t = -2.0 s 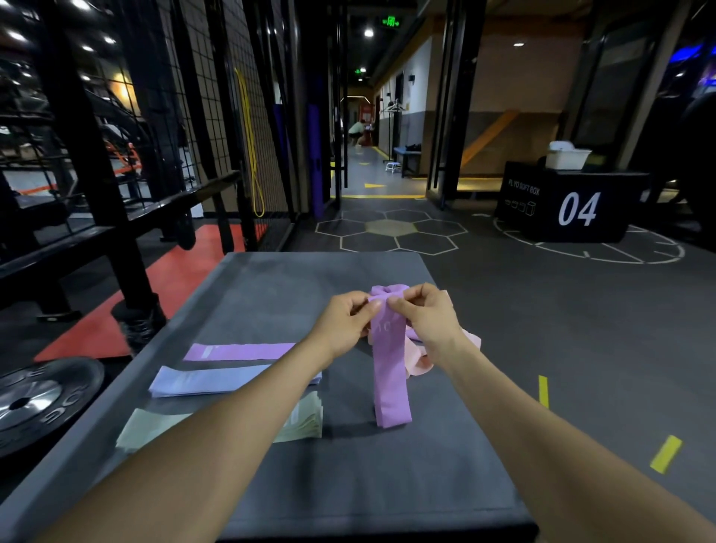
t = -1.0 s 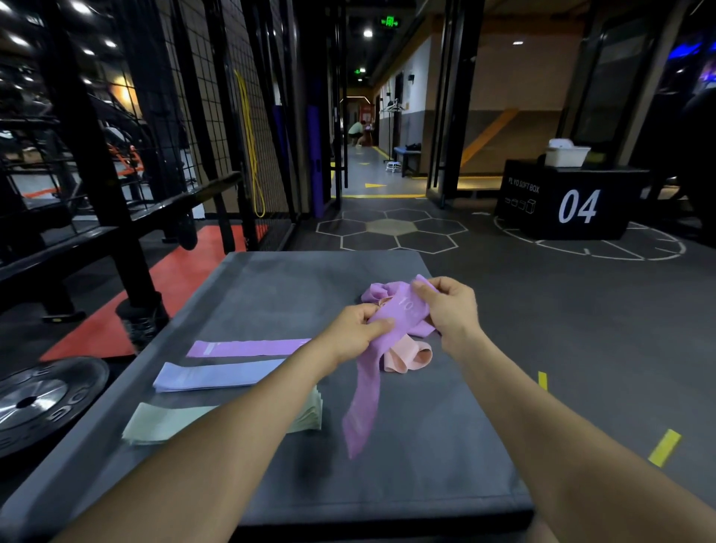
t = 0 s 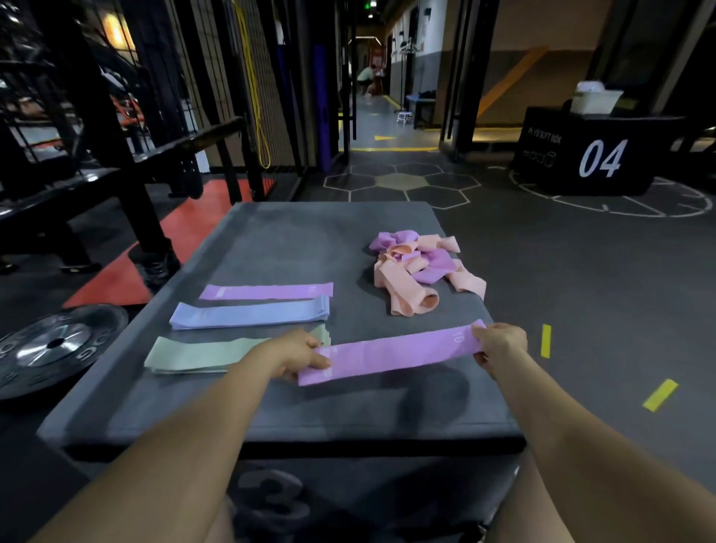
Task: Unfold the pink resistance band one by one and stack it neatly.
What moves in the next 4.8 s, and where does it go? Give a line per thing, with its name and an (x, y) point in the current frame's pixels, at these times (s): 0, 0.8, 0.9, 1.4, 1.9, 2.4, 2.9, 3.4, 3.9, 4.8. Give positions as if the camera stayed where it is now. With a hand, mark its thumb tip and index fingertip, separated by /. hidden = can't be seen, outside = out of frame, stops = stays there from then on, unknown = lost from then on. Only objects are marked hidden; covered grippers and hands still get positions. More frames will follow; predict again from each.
pink resistance band: (392, 354) (369, 336) (357, 328) (287, 286) (270, 294) (273, 296) (275, 296) (276, 298) (276, 298) (249, 295)
left hand: (330, 365)/(325, 364) (287, 323)/(281, 318) (275, 317)/(269, 313) (211, 276)/(209, 273) (201, 280)/(194, 279) (206, 285)/(202, 285) (207, 284)/(203, 286) (208, 290)/(203, 292) (199, 289)/(199, 292) (361, 249)/(359, 245)
right hand: (472, 325)/(475, 333) (450, 334)/(457, 333) (440, 327)/(442, 325) (357, 285)/(358, 282) (332, 282)/(337, 285) (333, 284)/(338, 288) (337, 285)/(341, 288) (334, 284)/(339, 289) (333, 285)/(338, 289) (416, 256)/(413, 256)

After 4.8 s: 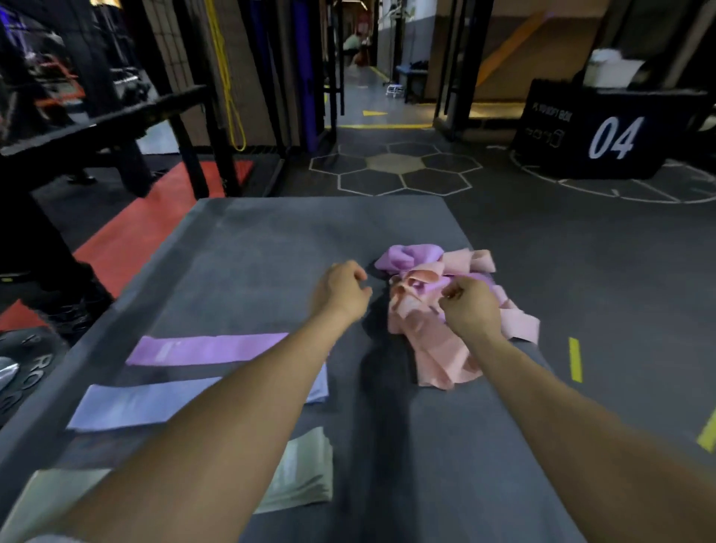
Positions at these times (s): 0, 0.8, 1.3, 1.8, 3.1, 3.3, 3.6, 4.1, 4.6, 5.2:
pink resistance band: (481, 281) (449, 305) (452, 284) (423, 351) (427, 469) (425, 493) (400, 477) (398, 436) (421, 428) (362, 427)
left hand: (368, 286)/(364, 279) (426, 298)/(424, 289) (462, 238)/(449, 222) (441, 238)/(395, 185) (339, 336)/(354, 352) (378, 336)/(376, 361) (385, 325)/(388, 332) (413, 327)/(380, 285) (485, 392)/(444, 346) (395, 428)/(357, 443)
right hand: (449, 297)/(443, 294) (478, 288)/(467, 283) (471, 206)/(455, 200) (446, 199)/(441, 209) (396, 307)/(402, 338) (408, 313)/(417, 337) (424, 322)/(424, 318) (428, 311)/(424, 323) (499, 272)/(507, 295) (512, 342)/(489, 317)

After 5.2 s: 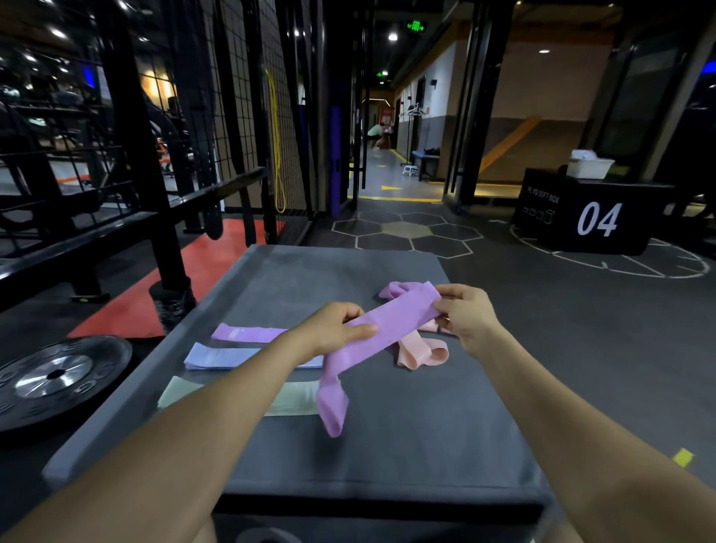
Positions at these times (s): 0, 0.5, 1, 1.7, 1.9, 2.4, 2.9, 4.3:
pink resistance band: (364, 341) (419, 380) (422, 354) (386, 350) (390, 352) (377, 344) (345, 339) (318, 334)
left hand: (378, 330)/(361, 334) (320, 347)/(313, 343) (429, 313)/(435, 312) (414, 313)/(417, 312) (417, 354)/(406, 334) (357, 357)/(352, 359) (278, 359)/(274, 355) (290, 316)/(285, 294)
right hand: (439, 307)/(427, 292) (451, 322)/(442, 314) (454, 314)/(450, 307) (433, 305)/(439, 303) (436, 297)/(438, 295) (466, 307)/(463, 303) (438, 321)/(436, 309) (342, 290)/(336, 284)

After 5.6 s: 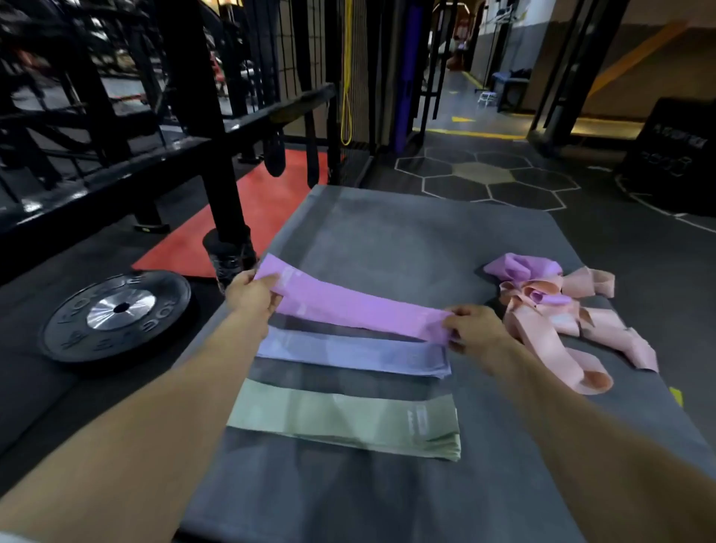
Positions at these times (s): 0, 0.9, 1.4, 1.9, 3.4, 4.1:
pink resistance band: (526, 268) (526, 268) (526, 268) (526, 268) (546, 265) (585, 301)
left hand: (275, 276)/(271, 270) (283, 288)/(276, 298) (276, 297)/(276, 294) (280, 295)/(282, 289) (520, 288)/(517, 280) (634, 262)/(606, 235)
right hand: (442, 327)/(437, 324) (440, 312)/(445, 316) (442, 320)/(442, 318) (444, 315)/(439, 314) (565, 282)/(559, 283) (707, 170)/outside

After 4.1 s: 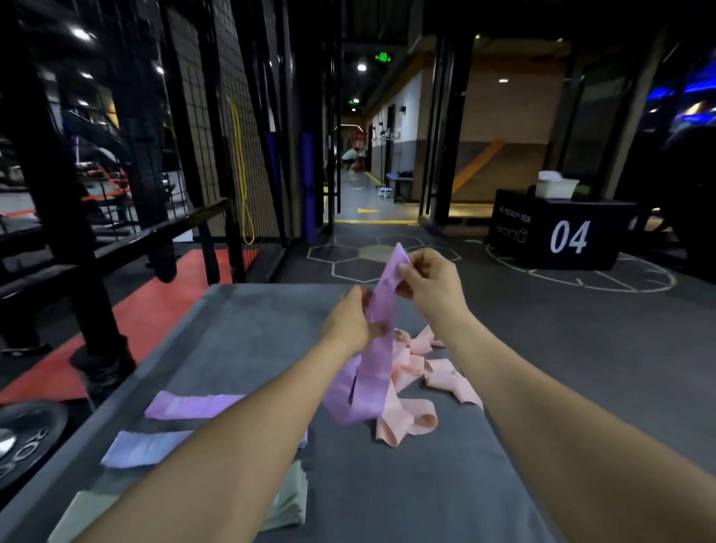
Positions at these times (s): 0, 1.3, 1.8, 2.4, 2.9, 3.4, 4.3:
pink resistance band: (373, 358) (383, 498) (373, 499) (392, 534) (383, 479) (357, 498) outside
left hand: (390, 326)/(374, 310) (330, 425)/(342, 408) (349, 420)/(369, 406) (385, 483)/(377, 455) (328, 425)/(335, 461) (305, 462)/(270, 477) (323, 530)/(321, 539)
right hand: (402, 267)/(402, 272) (428, 439)/(433, 448) (369, 438)/(368, 427) (433, 392)/(427, 402) (465, 409)/(469, 417) (454, 464)/(454, 478) (472, 507)/(478, 523)

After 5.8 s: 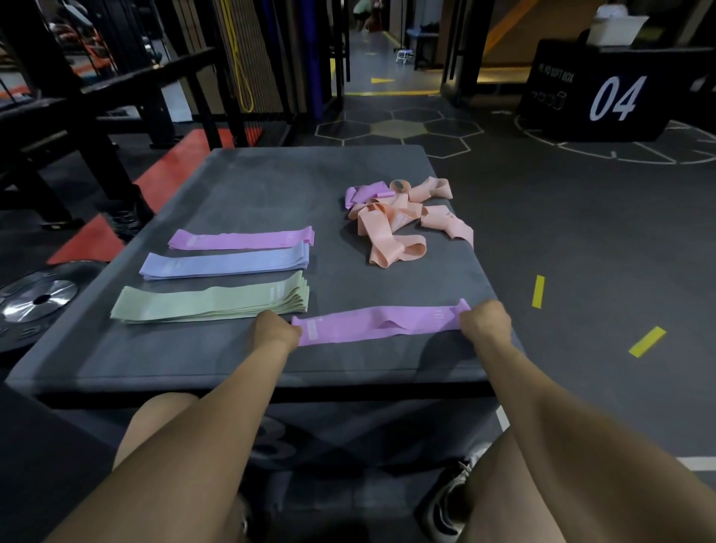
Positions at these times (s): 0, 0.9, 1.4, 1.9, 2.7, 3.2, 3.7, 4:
pink resistance band: (380, 322) (378, 335) (376, 323) (286, 256) (242, 232) (242, 240) (246, 242) (250, 243)
left hand: (295, 324)/(286, 336) (290, 328)/(291, 327) (285, 308)/(285, 313) (190, 253)/(191, 257) (172, 218)/(168, 221) (175, 230)/(170, 232) (178, 240)/(176, 237) (176, 233)/(175, 233)
right hand: (464, 302)/(478, 317) (467, 328)/(472, 323) (463, 298)/(469, 310) (372, 240)/(378, 245) (309, 220)/(314, 224) (305, 226)/(310, 232) (309, 231)/(315, 233) (314, 231)/(318, 233)

